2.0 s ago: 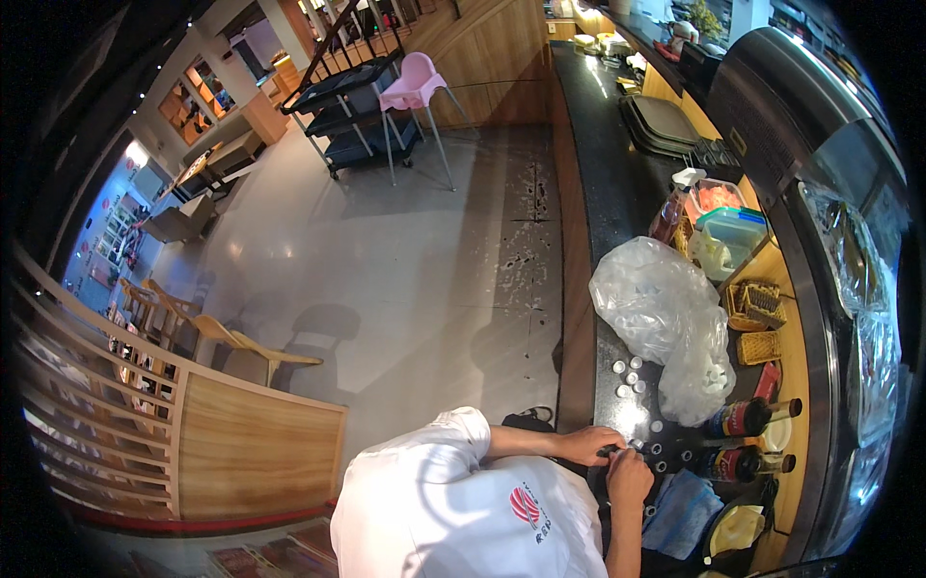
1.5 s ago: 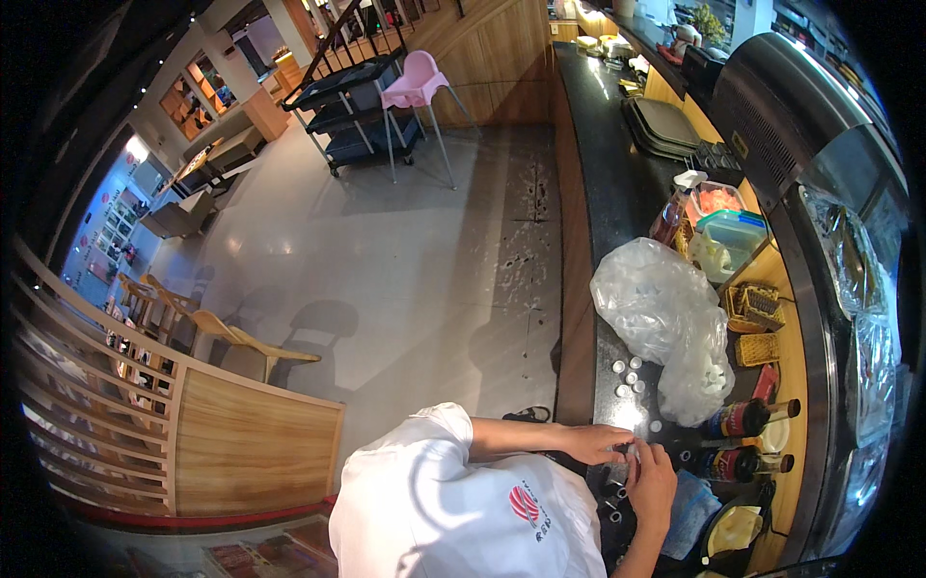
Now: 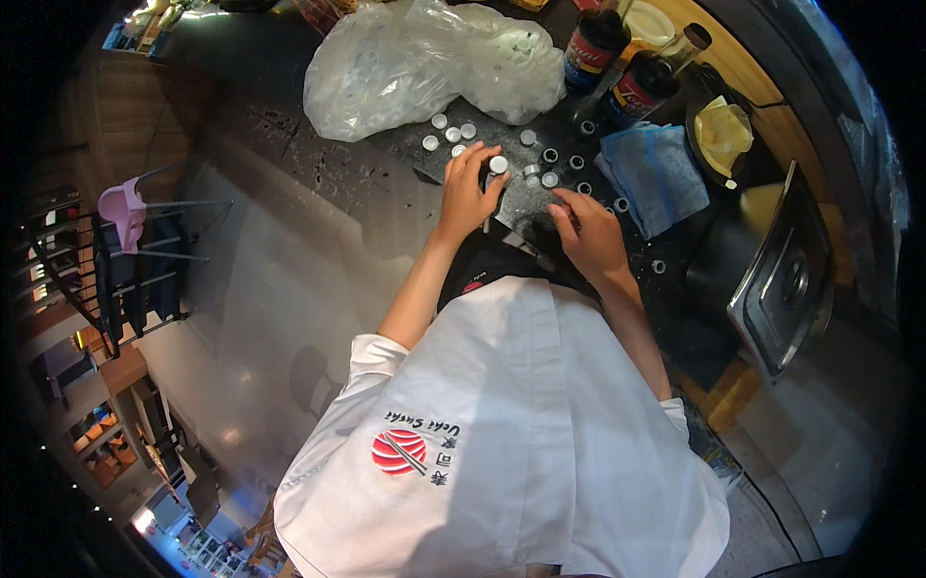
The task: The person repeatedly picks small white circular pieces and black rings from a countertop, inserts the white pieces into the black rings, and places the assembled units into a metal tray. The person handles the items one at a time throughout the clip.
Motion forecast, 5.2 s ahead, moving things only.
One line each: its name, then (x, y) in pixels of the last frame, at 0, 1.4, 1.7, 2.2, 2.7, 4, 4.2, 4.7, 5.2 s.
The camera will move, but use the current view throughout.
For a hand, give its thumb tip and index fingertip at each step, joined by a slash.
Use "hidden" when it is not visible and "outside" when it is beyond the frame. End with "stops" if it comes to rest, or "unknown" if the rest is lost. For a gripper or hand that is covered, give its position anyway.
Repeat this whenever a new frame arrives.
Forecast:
white screw cap: (531, 169) (531, 169) (531, 169) (531, 169) (531, 169) (531, 169) (534, 168) (541, 165) (548, 162)
translucent bottle plug: (531, 182) (539, 193) (558, 196) (548, 189) (549, 156) (549, 155) hidden hidden hidden
left hand: (507, 176)/(498, 154) (537, 195)/(533, 188) (548, 192)/(555, 203) (538, 183)/(548, 194) (519, 193)/(522, 193) (526, 194)/(526, 193) (530, 198)/(530, 193) (539, 185)/(538, 153) (551, 172)/(542, 167)
right hand: (553, 210)/(557, 193) (592, 230)/(593, 213) (558, 213)/(559, 188) (554, 193)/(547, 176) (559, 163)/(554, 149) (556, 159)/(554, 156) (557, 159)/(553, 151) (563, 159)/(558, 144) (559, 160)/(554, 136)

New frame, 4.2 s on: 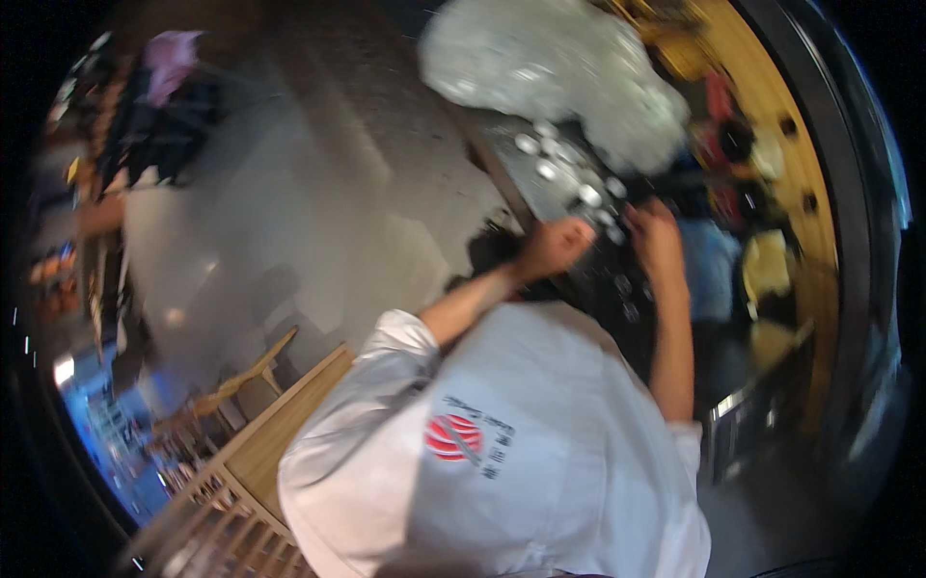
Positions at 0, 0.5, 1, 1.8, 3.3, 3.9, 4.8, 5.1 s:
small dark sauce bottle: hidden hidden hidden hidden (629, 225) (642, 223) (669, 221) (681, 219)
white screw cap: (611, 219) (619, 220) (627, 221) (686, 237) (686, 282) (685, 240) (722, 189) (735, 162)
left hand: (588, 240)/(590, 235) (598, 231)/(613, 203) (621, 229)/(614, 219) (634, 234)/(635, 204) (630, 233)/(637, 218) (653, 242)/(668, 221) (656, 231)/(696, 210) (673, 227)/(714, 202)
right hand: (630, 220)/(629, 211) (634, 222)/(637, 208) (635, 224)/(643, 203) (682, 233)/(690, 222) (688, 288)/(690, 272) (674, 253)/(689, 241) (710, 249)/(712, 206) (723, 232)/(739, 188)

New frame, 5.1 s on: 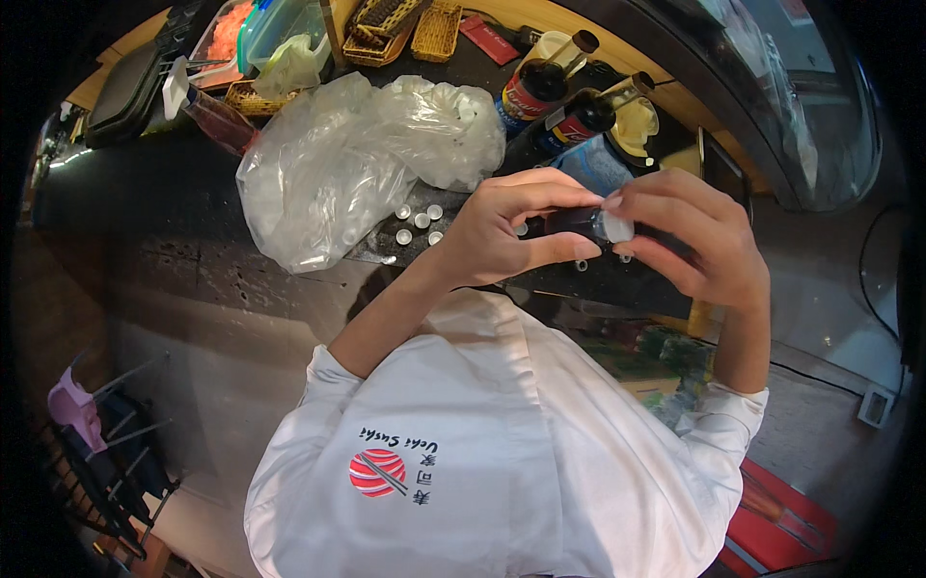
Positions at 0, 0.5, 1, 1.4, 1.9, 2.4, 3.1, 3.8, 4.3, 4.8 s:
small dark sauce bottle: (576, 224) (582, 211) (589, 214) (591, 223) (592, 230) (592, 226) (596, 226) (573, 260) (548, 286) (513, 279)
white screw cap: (618, 225) (626, 207) (633, 209) (635, 217) (631, 229) (633, 225) (629, 226) (601, 260) (566, 285) (525, 274)
left hand: (586, 257)/(596, 204) (583, 249)/(601, 184) (587, 243)/(605, 179) (590, 252)/(606, 188) (591, 260)/(604, 201) (588, 248)/(597, 191) (579, 243)/(590, 203) (550, 252)/(582, 259) (531, 262)/(551, 279) (505, 278)/(507, 260)
right hand: (629, 245)/(620, 210) (626, 239)/(617, 198) (619, 241)/(626, 173) (621, 236)/(625, 175) (633, 251)/(620, 212) (614, 252)/(629, 202) (611, 250)/(621, 199) (585, 278)/(594, 237) (561, 295)/(566, 268) (525, 283)/(531, 268)

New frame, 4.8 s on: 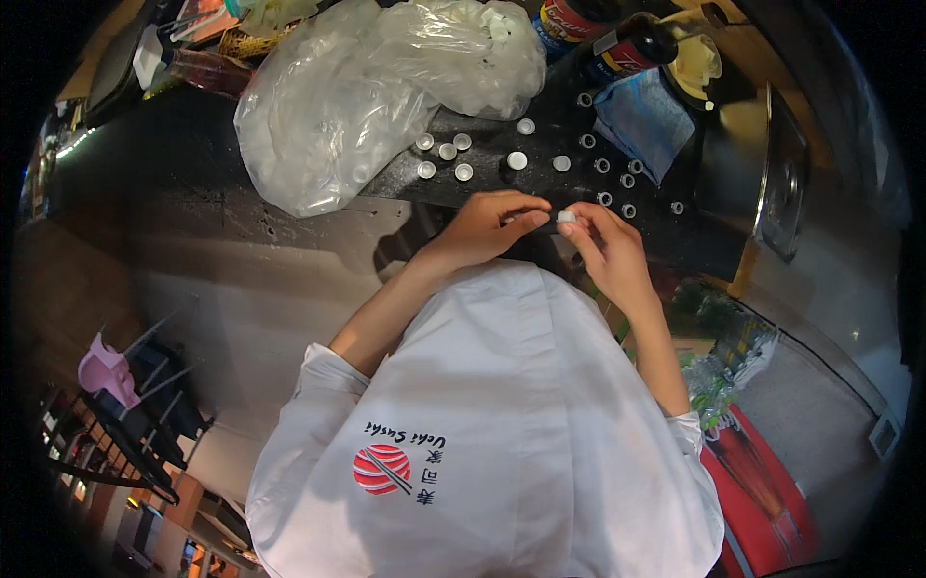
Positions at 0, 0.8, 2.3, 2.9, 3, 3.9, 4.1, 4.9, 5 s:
small dark sauce bottle: (551, 223) (478, 183) (521, 178) stops
white screw cap: (566, 218) (473, 174) (523, 177) stops
translucent bottle plug: hidden (525, 178) (628, 209) (613, 204) (610, 201) (592, 194) stops
left hand: (543, 221)/(545, 201) (481, 188)/(481, 171) (589, 210)/(581, 180) (580, 204)/(578, 177) stops
right hand: (565, 230)/(573, 213) (539, 199)/(546, 175) (630, 213)/(623, 196) (617, 210)/(614, 200) (614, 206)/(611, 197) (593, 192)/(596, 187) (592, 192)/(595, 189) (598, 191)/(598, 188) (602, 195)/(600, 192)

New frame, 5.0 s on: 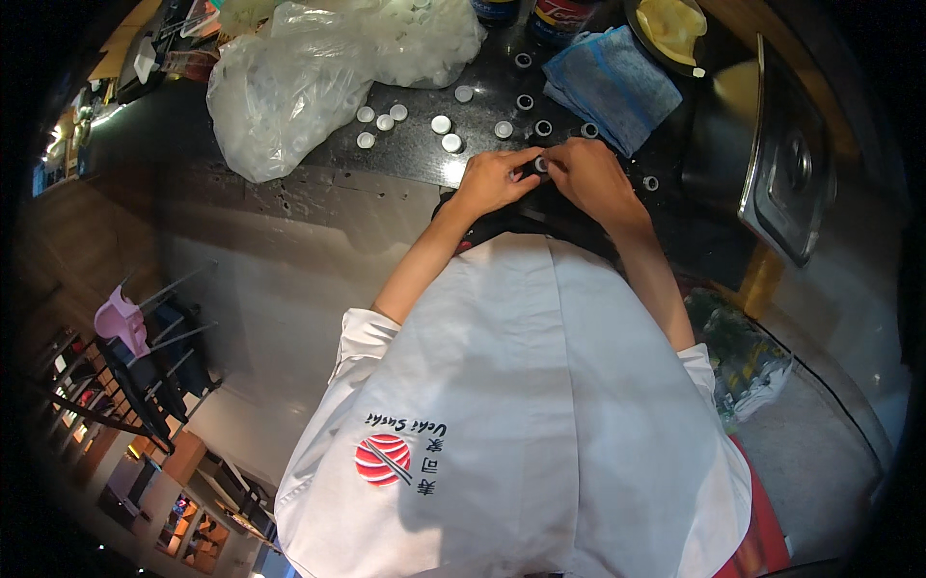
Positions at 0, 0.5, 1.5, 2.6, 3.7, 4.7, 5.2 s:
small dark sauce bottle: (534, 168) (526, 169) (528, 169) (528, 168) (527, 168) (605, 141) (714, 160)
translucent bottle plug: (543, 165) (537, 165) (537, 165) (538, 164) (808, 173) hidden hidden
left hand: (536, 180)/(539, 149) (534, 182)/(538, 153) (534, 181)/(541, 152) (531, 180)/(535, 152) (530, 178)/(537, 146) (608, 160)/(616, 122) (709, 182)/(721, 148)
right hand: (551, 164)/(550, 162) (547, 171)/(550, 169) (552, 176)/(550, 169) (541, 171)/(549, 162) (805, 170)/(813, 170) (816, 120)/(806, 121) (826, 146)/(817, 148)

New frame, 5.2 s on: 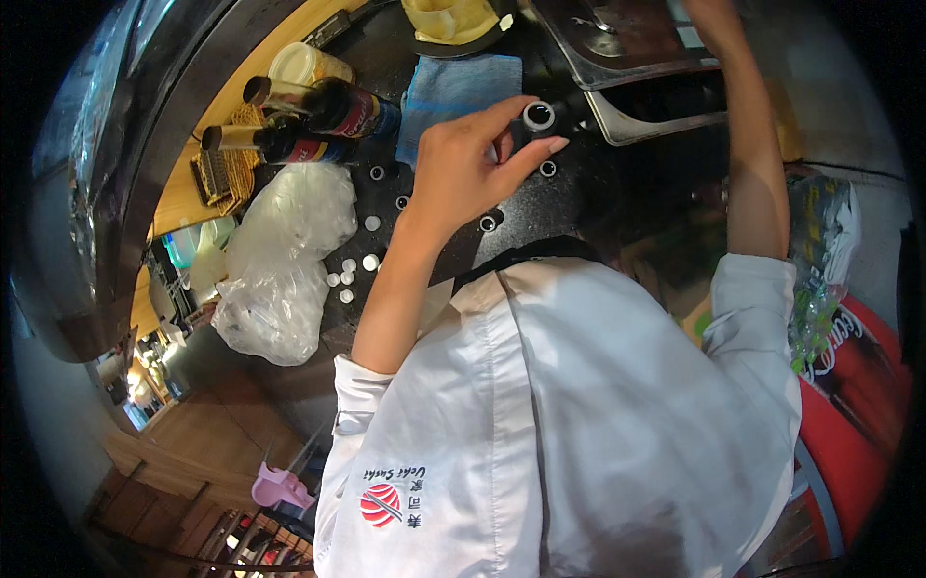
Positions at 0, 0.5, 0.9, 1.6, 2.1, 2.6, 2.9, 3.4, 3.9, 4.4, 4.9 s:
small dark sauce bottle: (535, 123) (606, 73) (649, 74) (670, 78) (668, 78) (653, 64) (663, 87) (623, 110) (512, 188) (408, 275) (435, 263)
translucent bottle plug: hidden (761, 113) (726, 180) (696, 191) (689, 190) (709, 161) (702, 94) (651, 99) (517, 187) (399, 279) (429, 262)
left hand: (550, 148)/(532, 103) (614, 104)/(596, 57) (650, 108)/(628, 63) (669, 100)/(637, 56) (671, 99)/(637, 61) (659, 88)/(645, 56) (665, 119)/(664, 79) (624, 142)/(621, 91) (528, 215)/(515, 163) (438, 285)/(415, 262) (453, 266)/(436, 248)
right hand: outside (773, 128)/(756, 108) (734, 192)/(723, 176) (705, 201)/(694, 187) (697, 199)/(684, 187) (713, 172)/(705, 154) (705, 111)/(702, 94) (660, 119)/(657, 90) (549, 194)/(526, 167) (415, 283)/(406, 276) (439, 264)/(431, 257)

